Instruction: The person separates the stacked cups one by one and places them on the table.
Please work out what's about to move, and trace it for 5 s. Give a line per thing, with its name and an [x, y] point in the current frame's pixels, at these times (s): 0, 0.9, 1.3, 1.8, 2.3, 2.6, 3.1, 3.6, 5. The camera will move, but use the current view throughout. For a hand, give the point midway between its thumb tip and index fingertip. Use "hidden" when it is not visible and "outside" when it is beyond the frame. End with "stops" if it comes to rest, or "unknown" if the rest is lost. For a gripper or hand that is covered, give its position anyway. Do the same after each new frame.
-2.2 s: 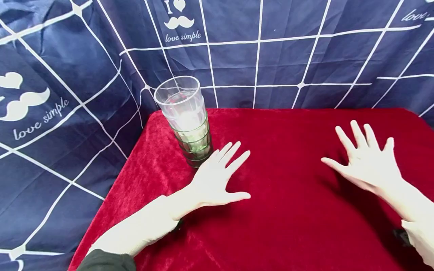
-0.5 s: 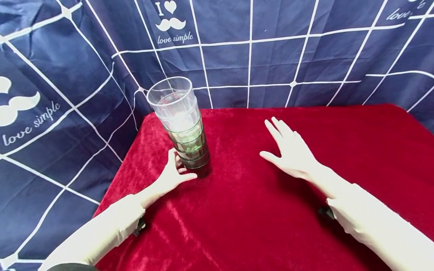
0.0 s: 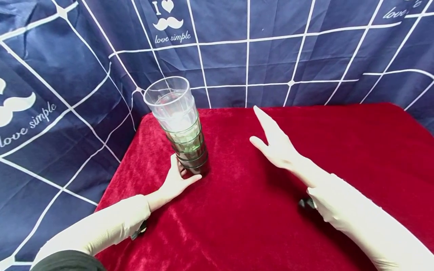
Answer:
clear faceted cup: [172, 106] [172, 106] [172, 106] [172, 104] [172, 103] [170, 95] [177, 67] [228, 78] [256, 132]
right hand: [259, 123] [193, 95] [180, 97] [180, 96] [180, 93] [179, 85] [192, 52] [243, 65] [270, 126]

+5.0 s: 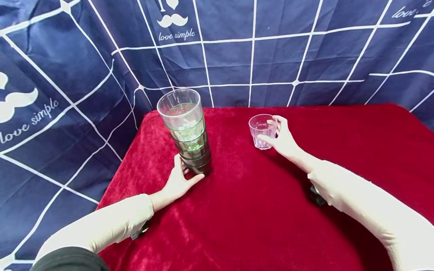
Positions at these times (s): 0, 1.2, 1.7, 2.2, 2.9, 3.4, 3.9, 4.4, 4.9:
clear smooth cup: [182, 114] [182, 114] [182, 114] [182, 114] [179, 114] [179, 110] [187, 84] [254, 69] [292, 94]
right hand: [274, 126] [274, 108] [225, 102] [195, 107] [191, 109] [192, 106] [202, 76] [266, 62] [306, 91]

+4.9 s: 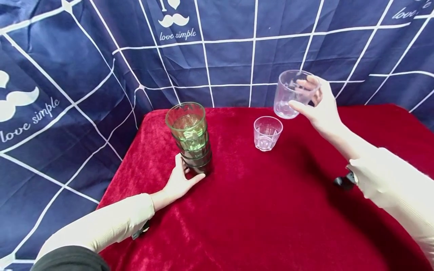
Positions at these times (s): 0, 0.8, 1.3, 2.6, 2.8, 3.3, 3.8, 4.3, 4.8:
clear smooth cup: [294, 94] [302, 128] [298, 134] stops
green translucent cup: [188, 126] [188, 126] [188, 126] [188, 126] [188, 126] [187, 127] [187, 126] [190, 110] [242, 94]
right hand: [308, 91] [313, 124] [309, 132] [217, 116] [208, 117] [196, 121] [196, 121] [202, 103] [251, 87]

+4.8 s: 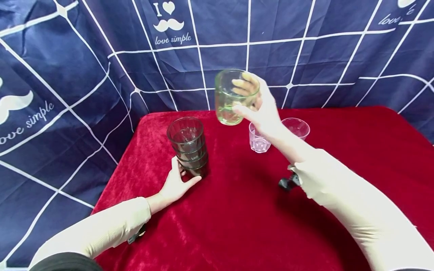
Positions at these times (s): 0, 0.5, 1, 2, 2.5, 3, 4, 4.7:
green translucent cup: [235, 96] [305, 97] [330, 113] [322, 135] stops
right hand: [245, 89] [318, 92] [345, 108] [335, 131] [333, 111] [251, 112] [197, 135] [196, 135]

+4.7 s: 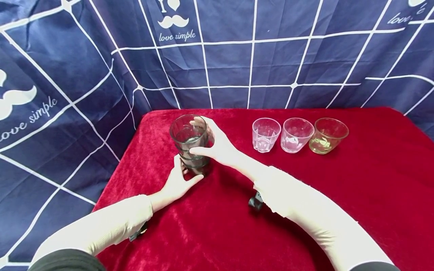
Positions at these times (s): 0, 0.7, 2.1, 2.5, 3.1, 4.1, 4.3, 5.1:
dark smoky smooth cup: [189, 135] [215, 107] [380, 111] [372, 123] [362, 138] stops
gray faceted cup: [193, 157] [193, 157] [193, 157] [193, 157] [193, 157] [193, 157] [193, 157] [192, 146]
right hand: [199, 134] [225, 103] [390, 111] unknown

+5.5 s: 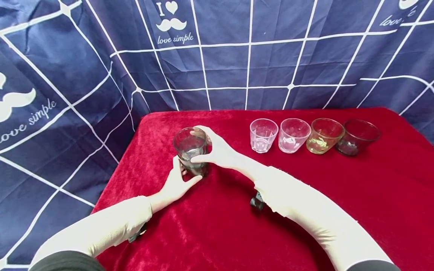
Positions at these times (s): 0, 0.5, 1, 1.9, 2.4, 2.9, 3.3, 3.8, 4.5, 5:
gray faceted cup: [191, 145] [196, 131] [225, 116] [272, 141] [269, 158] stops
right hand: [198, 143] [207, 128] [235, 113] [282, 140] [278, 156] [279, 155] [262, 140] [213, 147] [203, 153] [202, 152]

